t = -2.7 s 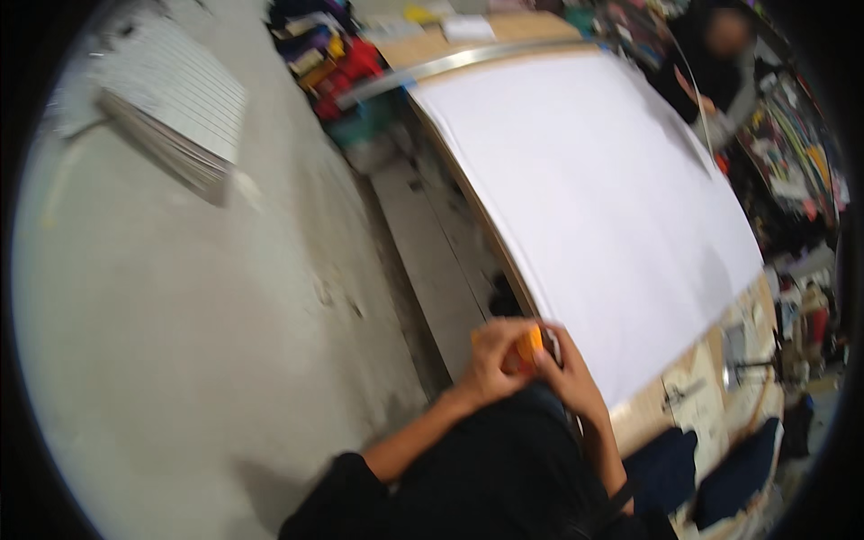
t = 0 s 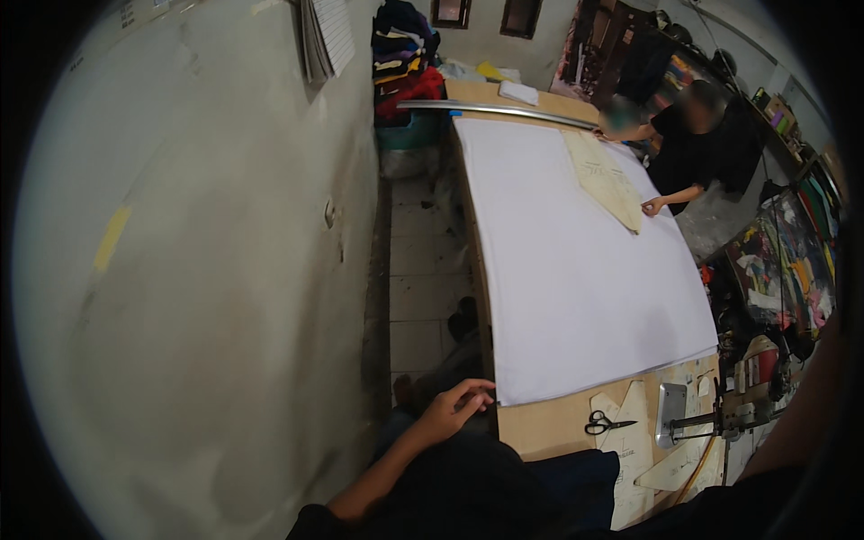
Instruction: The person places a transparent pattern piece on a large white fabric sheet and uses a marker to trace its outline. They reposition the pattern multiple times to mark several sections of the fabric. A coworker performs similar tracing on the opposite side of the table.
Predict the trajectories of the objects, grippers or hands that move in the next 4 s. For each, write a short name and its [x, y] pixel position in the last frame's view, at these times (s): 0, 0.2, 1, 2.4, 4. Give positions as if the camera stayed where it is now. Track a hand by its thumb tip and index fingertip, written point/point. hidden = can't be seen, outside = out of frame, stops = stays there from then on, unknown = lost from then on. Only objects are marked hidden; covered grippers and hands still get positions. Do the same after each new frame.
black marker with white end: hidden hidden [501, 373] [519, 320] hidden
left hand: [482, 399]/[491, 386] [483, 395]/[491, 379] [474, 390]/[476, 382] [478, 256]/[475, 267] [460, 35]/[497, 39]

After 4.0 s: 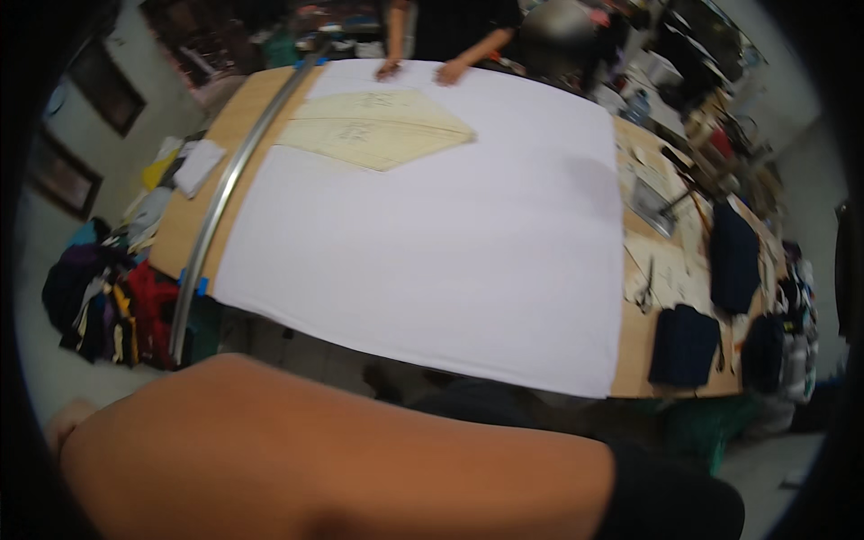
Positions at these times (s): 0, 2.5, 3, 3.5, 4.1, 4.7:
left hand: [125, 401]/[128, 295] [485, 390]/[490, 389] unknown

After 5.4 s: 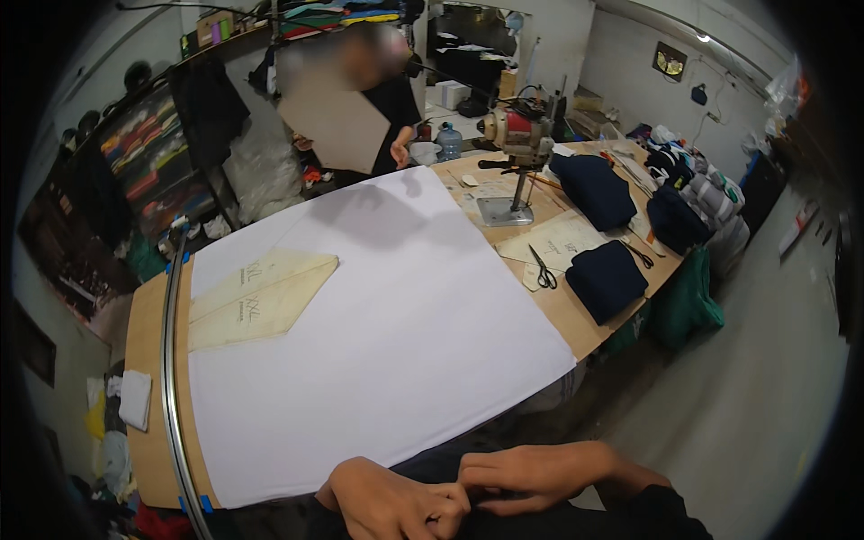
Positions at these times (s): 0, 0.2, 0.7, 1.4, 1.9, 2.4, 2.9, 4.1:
black marker with white end: hidden hidden hidden hidden hidden hidden [307, 392] [266, 424]
white marker cap: hidden hidden hidden hidden hidden hidden [296, 407] [253, 437]
left hand: outside outside outside [456, 396]/[460, 397] [414, 434]/[418, 430] [320, 450]/[325, 446] [229, 462]/[215, 455] [263, 434]/[270, 434]
right hand: [481, 512]/[462, 497] [494, 518]/[478, 509] [483, 528]/[475, 523] [516, 417]/[517, 409] unknown

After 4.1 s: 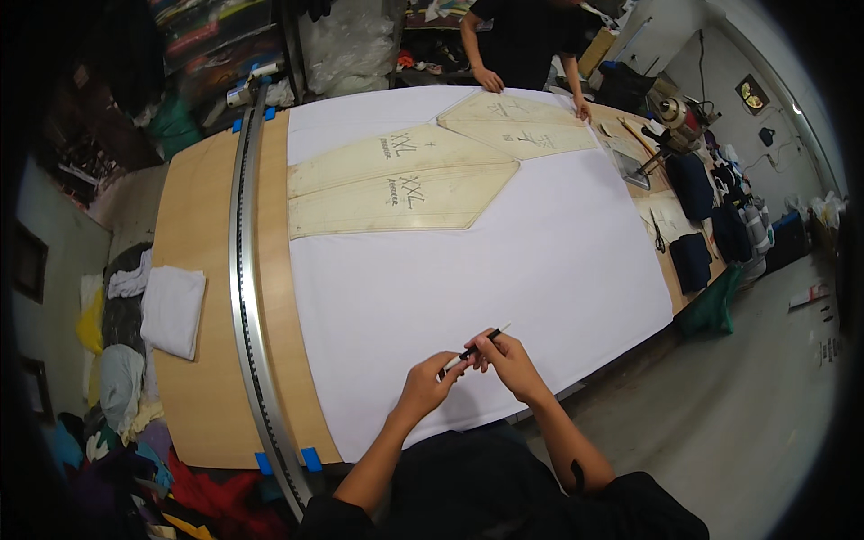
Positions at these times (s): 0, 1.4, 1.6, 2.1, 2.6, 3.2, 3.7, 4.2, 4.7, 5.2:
black marker with white end: [474, 350] [500, 357] [503, 359] [600, 329] [526, 379] [472, 335] [376, 221] [343, 208] [352, 200] [316, 225]
white marker cap: [447, 369] [475, 382] [474, 385] [496, 378] [498, 368] [454, 333] [397, 210] [364, 200] [374, 194] [333, 212]
left hand: [466, 363]/[463, 360] [492, 380]/[489, 377] [492, 379]/[487, 382] [509, 379]/[511, 371] [510, 373]/[513, 353] [453, 340]/[453, 318] [305, 247]/[303, 228] [300, 245]/[297, 224] [297, 249]/[296, 226] [295, 250]/[295, 225]
right hand: [480, 337]/[467, 348] [495, 359]/[490, 366] [502, 353]/[494, 365] [601, 318]/[580, 339] [524, 392]/[533, 391] [471, 340]/[479, 335] [363, 224]/[363, 227] [331, 210]/[333, 212] [340, 198]/[342, 201] [306, 228]/[310, 233]

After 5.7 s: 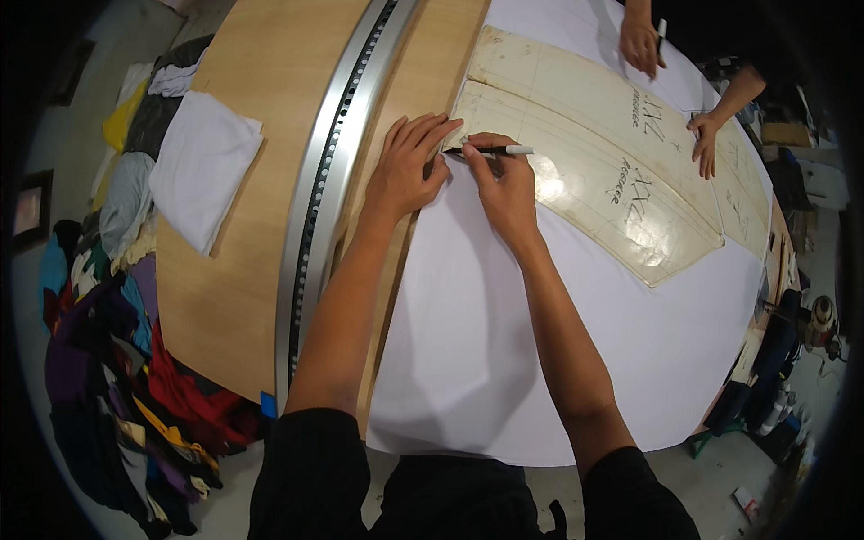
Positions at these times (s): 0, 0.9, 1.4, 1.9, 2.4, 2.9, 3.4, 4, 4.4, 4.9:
black marker with white end: [486, 150] [484, 152] [538, 180] [612, 236] [645, 262] [653, 265] [659, 268] [652, 265] [666, 257] [697, 239]
white marker cap: [520, 150] [512, 151] [560, 180] [631, 239] [661, 263] [666, 262] [672, 264] [663, 260] [676, 250] [708, 231]
left hand: [438, 158]/[459, 121] [437, 158]/[459, 121] [435, 158]/[457, 121] [424, 155]/[447, 119] [551, 231]/[584, 217] [578, 264]/[607, 242] [613, 246]/[637, 229] [635, 242]/[643, 210] [631, 243]/[645, 210] [627, 242]/[646, 218]
right hand: [469, 148]/[468, 149] [466, 154]/[472, 150] [519, 179]/[523, 179] [602, 236]/[604, 233] [635, 262]/[635, 262] [645, 268]/[642, 270] [656, 271]/[649, 266] [646, 274]/[643, 269] [659, 264]/[658, 258] [693, 243]/[688, 240]

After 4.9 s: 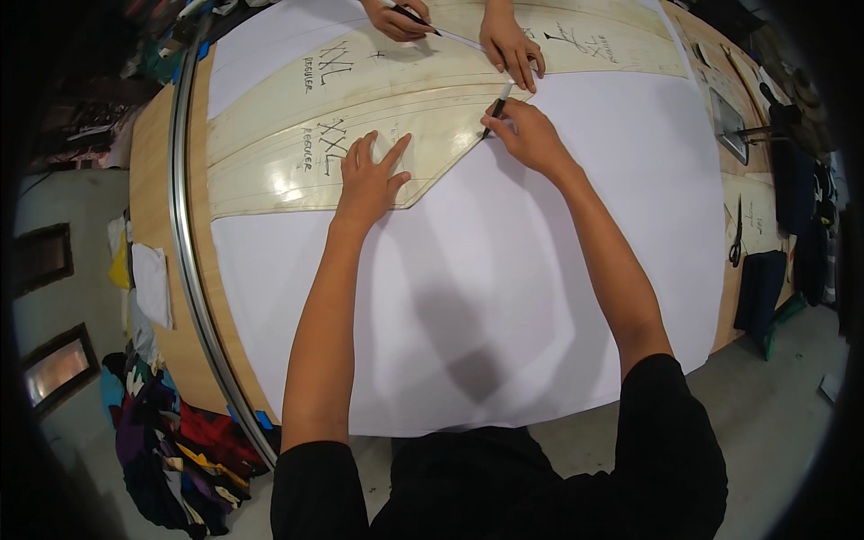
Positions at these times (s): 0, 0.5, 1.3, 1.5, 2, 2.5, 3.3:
black marker with white end: [497, 109] [532, 86] [556, 85] [561, 88] [596, 139] [596, 253] [566, 334]
white marker cap: [506, 90] [542, 72] [574, 79] [579, 85] [627, 153] [626, 267] [600, 349]
right hand: [484, 119]/[494, 119] [521, 92]/[529, 94] [543, 85]/[547, 89] [546, 86]/[549, 88] [583, 130]/[576, 133] [586, 242]/[575, 239] [555, 327]/[545, 318]

